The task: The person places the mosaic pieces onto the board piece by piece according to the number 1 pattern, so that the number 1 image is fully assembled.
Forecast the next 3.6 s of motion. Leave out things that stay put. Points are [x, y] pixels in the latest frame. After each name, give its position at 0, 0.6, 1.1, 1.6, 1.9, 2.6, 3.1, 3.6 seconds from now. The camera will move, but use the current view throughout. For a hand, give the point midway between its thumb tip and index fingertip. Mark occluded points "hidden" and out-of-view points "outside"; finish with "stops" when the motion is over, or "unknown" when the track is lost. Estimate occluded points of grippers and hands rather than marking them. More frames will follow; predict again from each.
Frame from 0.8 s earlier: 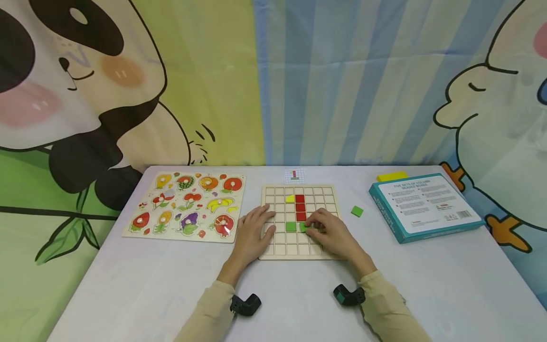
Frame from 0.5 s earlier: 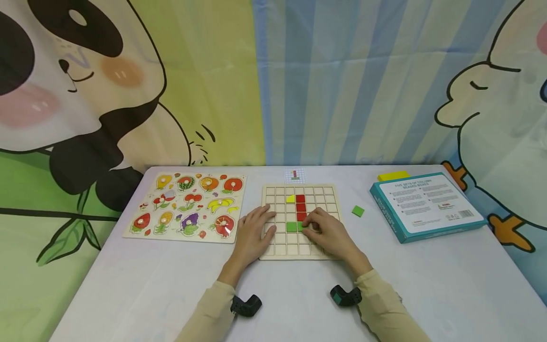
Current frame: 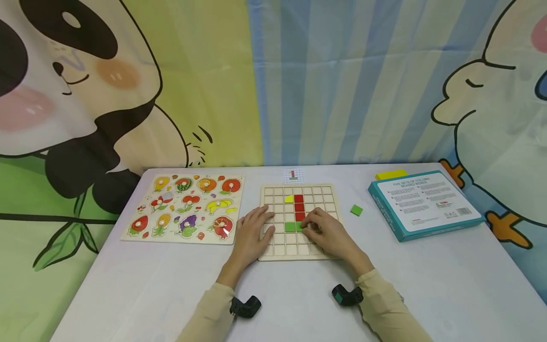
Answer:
green square mosaic tile: [356, 210] [356, 210] [355, 212] [356, 212] [357, 212] [346, 211] [333, 216] [317, 224]
right hand: [302, 230] [320, 220] [340, 211] [347, 212] [348, 213] [336, 214] [324, 221] [311, 229]

